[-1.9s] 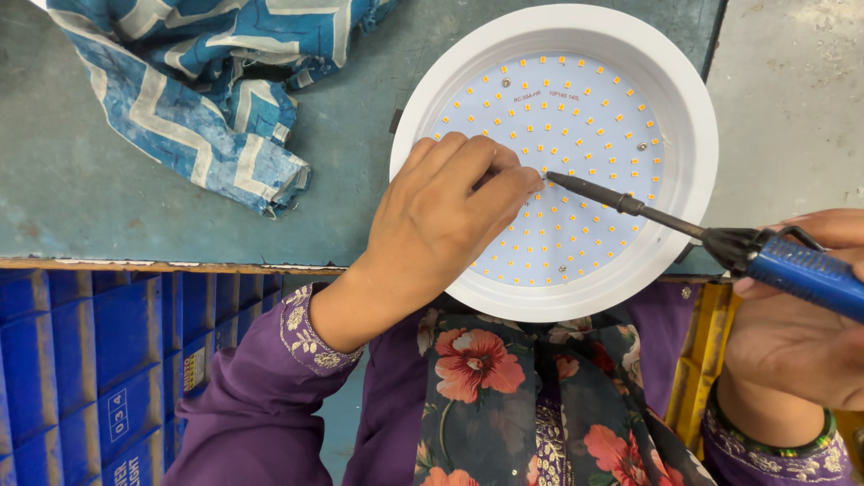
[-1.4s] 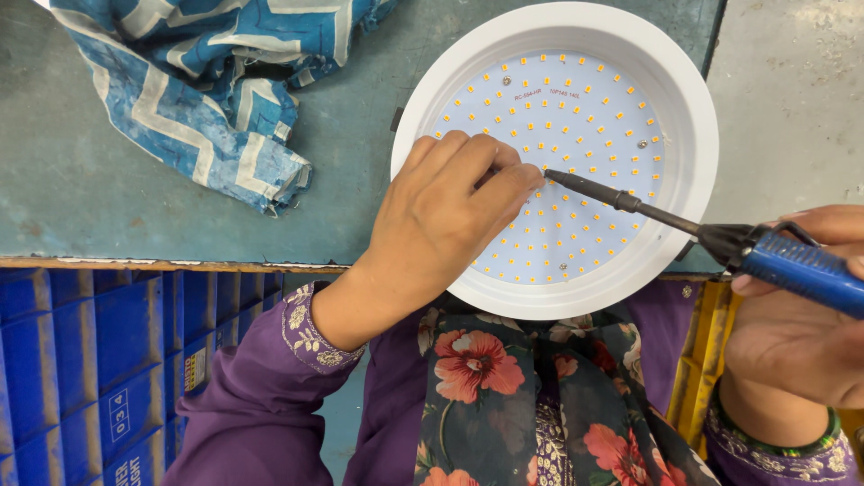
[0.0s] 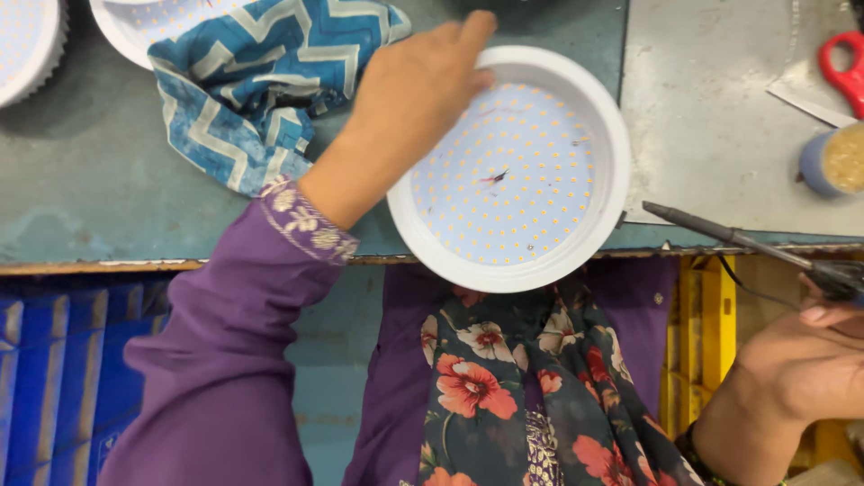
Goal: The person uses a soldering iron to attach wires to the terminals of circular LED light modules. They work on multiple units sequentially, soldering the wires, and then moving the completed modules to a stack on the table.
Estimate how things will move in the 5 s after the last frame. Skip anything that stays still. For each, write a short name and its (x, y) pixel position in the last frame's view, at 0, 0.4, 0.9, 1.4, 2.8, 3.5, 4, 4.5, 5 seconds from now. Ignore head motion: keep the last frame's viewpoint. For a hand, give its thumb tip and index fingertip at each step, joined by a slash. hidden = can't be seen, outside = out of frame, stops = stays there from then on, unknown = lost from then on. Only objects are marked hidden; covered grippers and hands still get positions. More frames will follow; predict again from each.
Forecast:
blue-handled soldering iron: (826, 277) (831, 243) (767, 218) (784, 219) (734, 180) (755, 277) (677, 321) (655, 307) (653, 306)
round white LED light module: (508, 169) (517, 167) (503, 177) (500, 189) (521, 188) (519, 193) stops
left hand: (492, 82)/(484, 10) (441, 221)/(430, 192) (501, 187)/(495, 174) (481, 203)/(491, 190) (497, 204)/(502, 194) (498, 213)/(493, 197) (492, 217)/(488, 198) stops
right hand: outside/(816, 339) outside/(808, 302) (855, 285)/(777, 254) (860, 276)/(790, 244) (798, 247)/(746, 221) (814, 355)/(771, 304) (781, 405)/(736, 342) (744, 388)/(738, 325) (749, 388)/(732, 322)

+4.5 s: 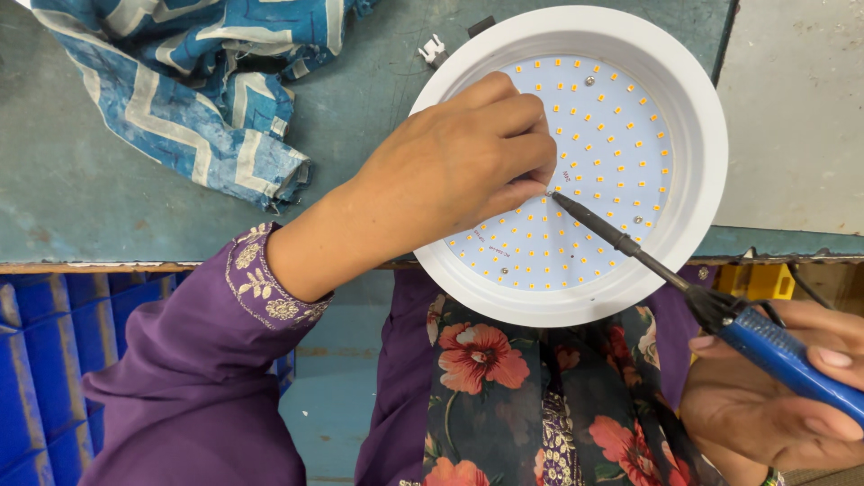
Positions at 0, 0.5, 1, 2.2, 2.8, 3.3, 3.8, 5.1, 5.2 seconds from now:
blue-handled soldering iron: (726, 317) (720, 312) (770, 328) hidden outside (696, 421) outside (824, 115) (821, 80)
round white LED light module: (567, 166) (567, 166) (567, 166) outside hidden hidden hidden hidden hidden
round white LED light module: hidden hidden hidden outside outside outside (547, 51) (544, 133) (546, 129)
left hand: (536, 194)/(530, 177) (537, 192)/(531, 176) (536, 200)/(526, 181) outside unknown
right hand: (841, 439)/(832, 350) (842, 434)/(820, 341) (850, 445)/(834, 361) (766, 197)/(708, 154) (681, 484)/(599, 390) outside/(651, 395) outside outside/(849, 175) outside/(855, 134)

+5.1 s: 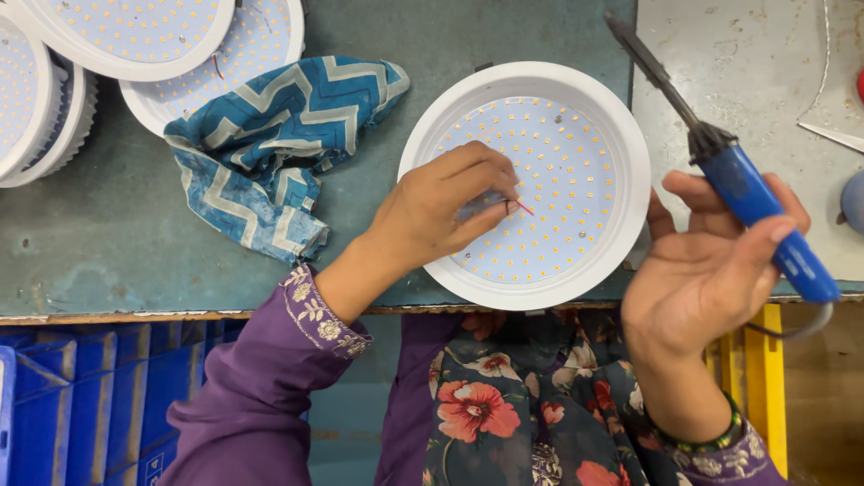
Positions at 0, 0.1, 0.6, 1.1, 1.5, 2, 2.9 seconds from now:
blue-handled soldering iron: (715, 151) (702, 129) (690, 104) (678, 119) (691, 184) (722, 209) (739, 234)
round white LED light module: (524, 185) (525, 183) (524, 173) (517, 173) (511, 200) (532, 226) (547, 226)
left hand: (507, 209)/(507, 193) (511, 198)/(505, 184) (508, 166)/(499, 153) (516, 191)/(523, 164) (488, 198)/(490, 186) (511, 228)/(515, 222) (533, 234)/(527, 227)
right hand: (784, 243)/(757, 190) (783, 214)/(746, 162) (777, 178)/(727, 129) (767, 181)/(715, 135) (777, 253)/(707, 223) (810, 275)/(740, 265) (841, 297)/(765, 266)

